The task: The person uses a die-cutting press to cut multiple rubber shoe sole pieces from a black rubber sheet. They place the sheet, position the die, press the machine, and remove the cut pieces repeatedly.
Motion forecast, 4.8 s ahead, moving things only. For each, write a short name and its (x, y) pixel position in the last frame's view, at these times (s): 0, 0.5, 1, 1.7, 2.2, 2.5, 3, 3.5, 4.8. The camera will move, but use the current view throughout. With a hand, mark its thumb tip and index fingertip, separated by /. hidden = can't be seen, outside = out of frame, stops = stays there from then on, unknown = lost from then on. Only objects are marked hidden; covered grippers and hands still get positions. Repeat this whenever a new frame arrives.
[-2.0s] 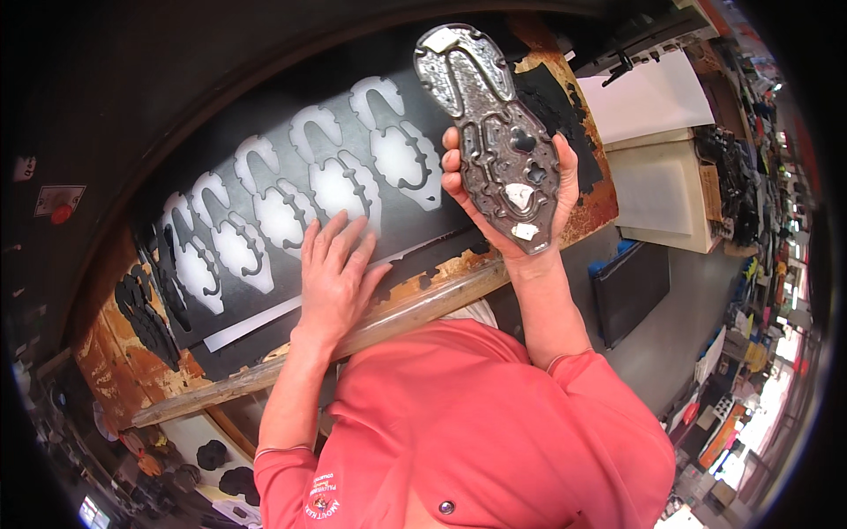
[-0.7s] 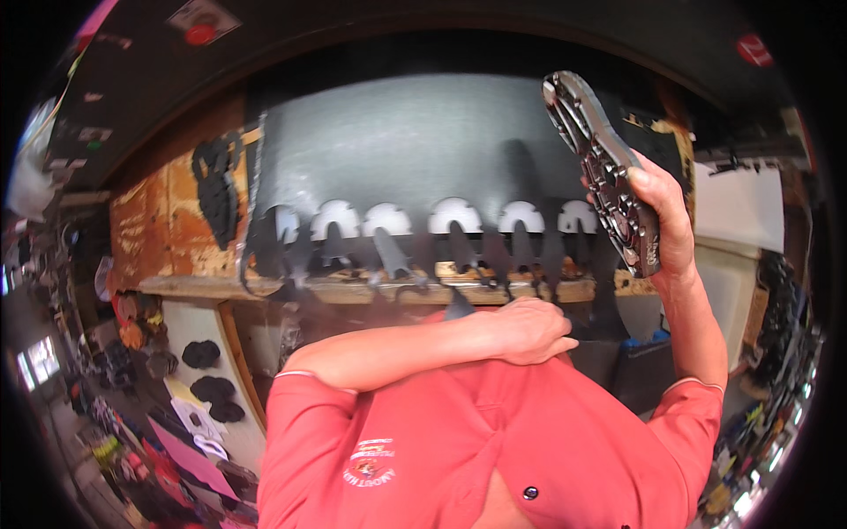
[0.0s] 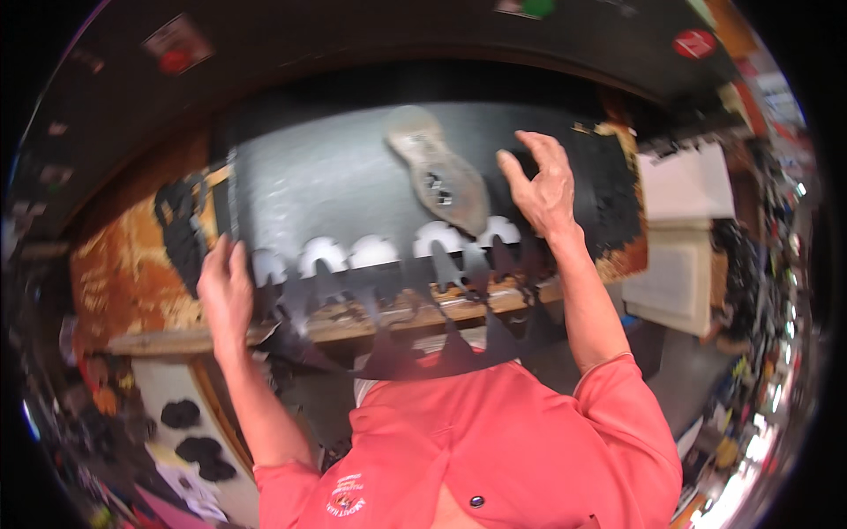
metal sole-shaped cutting die: (438, 172) (438, 172) (438, 172) (438, 172) (429, 181) (424, 172) (248, 175) (245, 184) hidden
black rubber sheet: (390, 212) (408, 201) (409, 197) (415, 199) (390, 205) (390, 195) stops
worn wooden sliding press table: (351, 231) (351, 231) (351, 231) (351, 231) (351, 231) (351, 231) (351, 231) (351, 231) (313, 251)
left hand: (234, 244)/(222, 235) (233, 257)/(244, 259) (263, 269)/(271, 276) (266, 252)/(254, 251) (267, 237)/(262, 233) (275, 241)/(264, 225) (278, 228)/(265, 206) (272, 226)/(267, 203) (305, 264)/(299, 276)
right hand: (506, 161)/(524, 137) (564, 178)/(575, 178) (590, 178)/(588, 181) (591, 189)/(601, 183) (472, 222)/(477, 163) (477, 219)/(477, 168) (307, 222)/(315, 171) (292, 234)/(291, 183) (532, 110)/(532, 117)

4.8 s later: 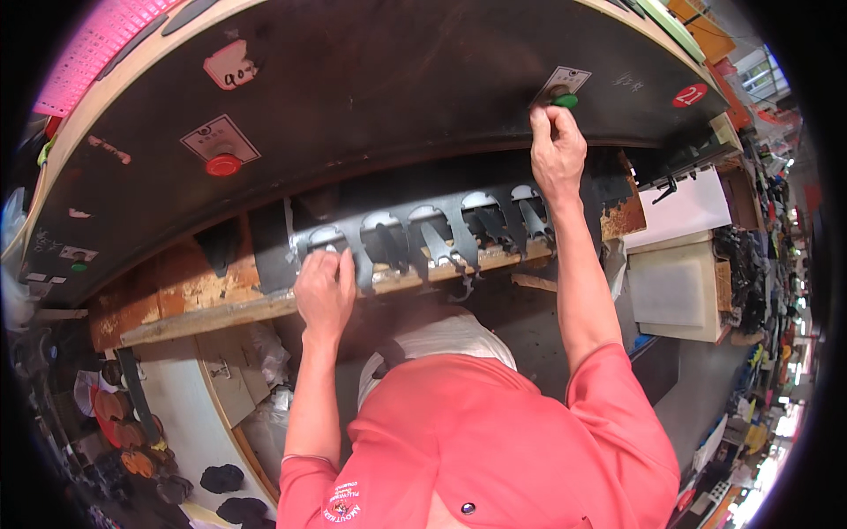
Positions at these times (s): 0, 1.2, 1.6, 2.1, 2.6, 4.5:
metal sole-shaped cutting die: hidden (324, 188) (323, 171) (349, 160) (344, 162) (372, 159)
worn wooden sliding press table: (357, 238) (315, 240) stops
left hand: (347, 253)/(341, 266) (347, 263)/(345, 256) (311, 239)/(304, 209) (383, 207)/(363, 190) (374, 209)/(368, 194) (268, 243)/(261, 233)
right hand: (536, 108)/(536, 116) (445, 191)/(447, 194) (325, 227)/(329, 174) (367, 183)/(366, 162) (361, 184)/(362, 159) (377, 205)/(385, 161)

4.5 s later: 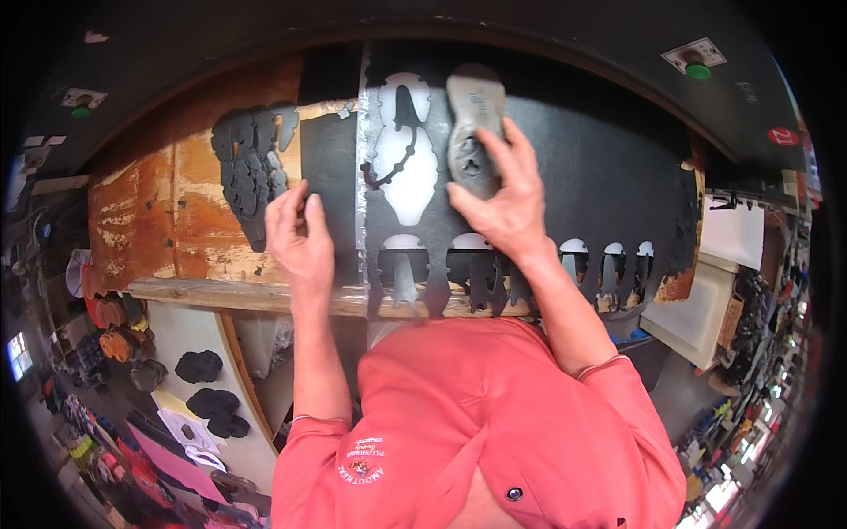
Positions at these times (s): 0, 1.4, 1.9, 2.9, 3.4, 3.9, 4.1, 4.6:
metal sole-shaped cutting die: (474, 132) hidden hidden (471, 126) (516, 134) (531, 136) stops
worn wooden sliding press table: (384, 192) (442, 244) (435, 263) (391, 191) stops
black cut rubber sole piece: hidden hidden hidden hidden hidden (508, 129) (433, 137) (251, 161)
left hand: (311, 200)/(302, 185) (373, 243)/(370, 242) (359, 231)/(354, 234) (434, 191)/(435, 155) (529, 190)/(499, 145) (491, 158)/(493, 139) (414, 142)/(420, 136) (241, 184)/(254, 187)
right hand: (461, 183)/(484, 129) (659, 217)/(651, 218) (584, 228)/(586, 233) (451, 180)/(472, 125) (524, 161)/(523, 120) (545, 154)/(532, 117) (547, 159)/(532, 118) (542, 161)/(529, 118)

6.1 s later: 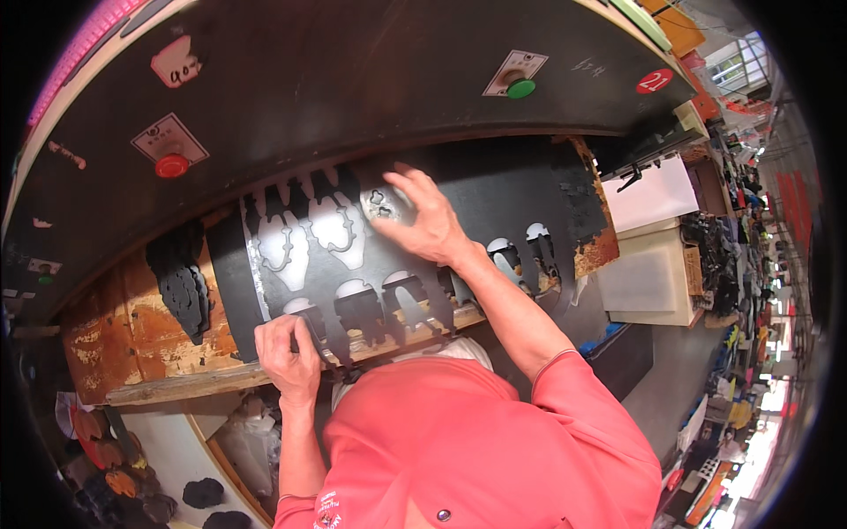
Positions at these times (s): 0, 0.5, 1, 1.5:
metal sole-shaped cutting die: (380, 196) (386, 197) (392, 197) (398, 198)
worn wooden sliding press table: (337, 264) (350, 310) (345, 310) (316, 295)
left hand: (297, 322)/(297, 322) (287, 298)/(283, 303) (315, 316)/(311, 323) (324, 330)/(320, 336)
right hand: (387, 213)/(394, 180) (490, 199)/(495, 208) (460, 242)/(470, 252) (458, 255)/(469, 261)

